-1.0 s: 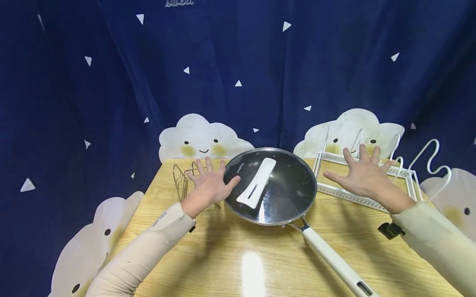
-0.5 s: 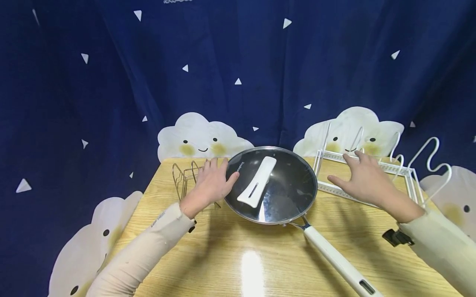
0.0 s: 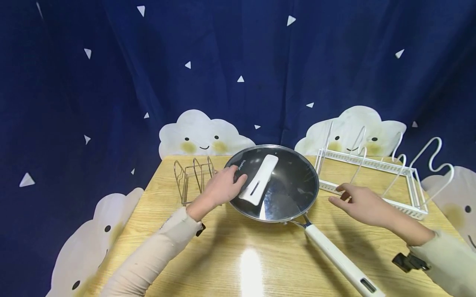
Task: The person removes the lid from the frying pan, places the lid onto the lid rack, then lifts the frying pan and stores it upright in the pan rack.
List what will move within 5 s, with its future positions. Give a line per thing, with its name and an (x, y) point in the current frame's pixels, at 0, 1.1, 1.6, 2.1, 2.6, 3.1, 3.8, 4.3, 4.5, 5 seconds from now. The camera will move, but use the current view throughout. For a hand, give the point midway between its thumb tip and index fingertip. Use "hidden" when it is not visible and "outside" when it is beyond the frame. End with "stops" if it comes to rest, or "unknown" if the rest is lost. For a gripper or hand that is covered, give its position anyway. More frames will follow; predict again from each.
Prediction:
glass pan lid with white handle: (271, 181) (269, 182) (270, 182) (269, 182) (270, 182) (270, 183) (266, 170) (244, 151) (232, 147) (210, 143)
left hand: (244, 171) (261, 182) (265, 185) (267, 187) (267, 188) (267, 188) (262, 180) (243, 165) (233, 162) (218, 160)
right hand: (334, 194) (323, 248) (323, 249) (322, 249) (322, 249) (322, 250) (322, 249) (320, 241) (320, 225) (302, 193)

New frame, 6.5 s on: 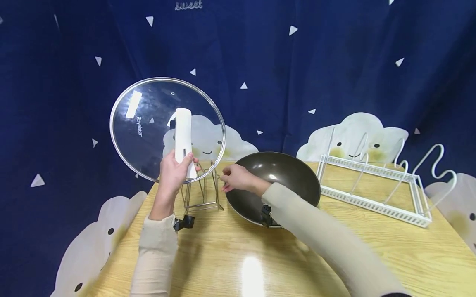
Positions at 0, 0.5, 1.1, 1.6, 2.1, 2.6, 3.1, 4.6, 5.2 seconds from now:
glass pan lid with white handle: (168, 130) (157, 129) (157, 131) (165, 136) (169, 141) (171, 147) (175, 152) (180, 159) (180, 161)
left hand: (195, 153) (190, 152) (190, 155) (193, 160) (195, 164) (195, 168) (196, 173) stops
right hand: (222, 176) (216, 170) (212, 175) stops

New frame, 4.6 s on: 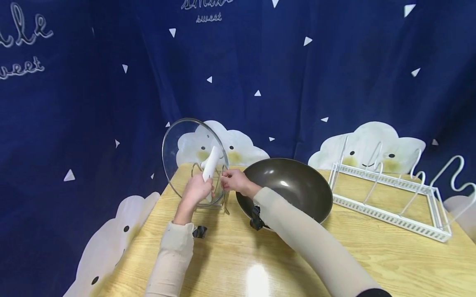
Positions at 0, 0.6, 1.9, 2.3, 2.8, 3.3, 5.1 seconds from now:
left hand: (213, 179) (212, 178) (209, 172) (223, 165) (253, 182) (279, 214) (346, 248)
right hand: (223, 179) (223, 180) (236, 177) (257, 177) (293, 187) (322, 210) (347, 278)

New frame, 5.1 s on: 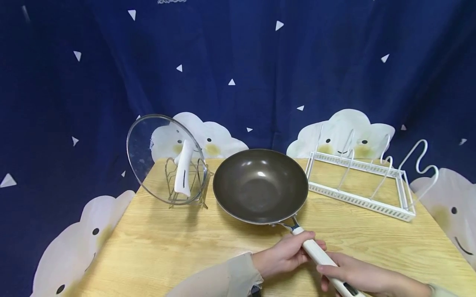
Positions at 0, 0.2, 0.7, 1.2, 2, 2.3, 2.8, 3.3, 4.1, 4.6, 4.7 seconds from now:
white frying pan with dark interior: (260, 187) (260, 187) (259, 183) (260, 180) (262, 179) (262, 178) (262, 176) (261, 175) (261, 176) (256, 168) (254, 167)
left hand: (319, 236) (319, 237) (312, 232) (304, 232) (294, 232) (290, 231) (281, 226) (280, 222) (281, 219) stops
right hand: (319, 265) (317, 265) (311, 265) (297, 264) (280, 265) (272, 265) (258, 254) (262, 254) (266, 259) stops

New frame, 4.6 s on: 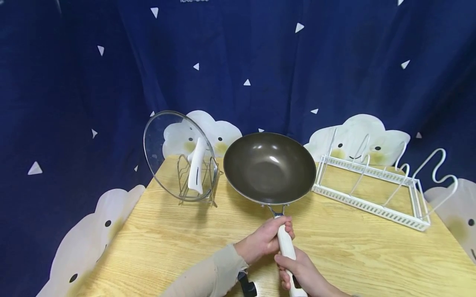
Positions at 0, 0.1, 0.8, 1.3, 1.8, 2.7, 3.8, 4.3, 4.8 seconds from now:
white frying pan with dark interior: (270, 169) (268, 167) (259, 152) (265, 135) (282, 122) (339, 110) (374, 123) (375, 128) (374, 132)
left hand: (293, 219) (293, 218) (291, 210) (295, 213) (309, 211) (338, 214) (360, 219) (361, 219) (365, 216)
right hand: (279, 259) (280, 259) (285, 258) (281, 257) (289, 255) (311, 250) (330, 252) (334, 250) (340, 249)

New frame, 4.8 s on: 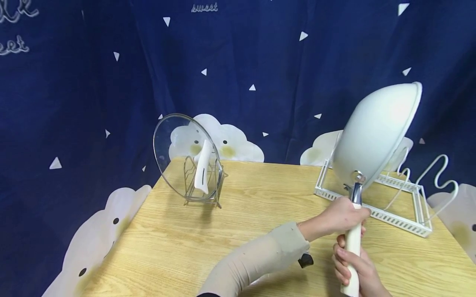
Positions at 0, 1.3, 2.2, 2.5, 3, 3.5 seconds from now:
white frying pan with dark interior: (375, 136) (359, 149) stops
left hand: (367, 218) (362, 218) (362, 207) (360, 208) stops
right hand: (341, 248) (340, 245) (339, 234) (338, 234) (333, 233) (332, 239)

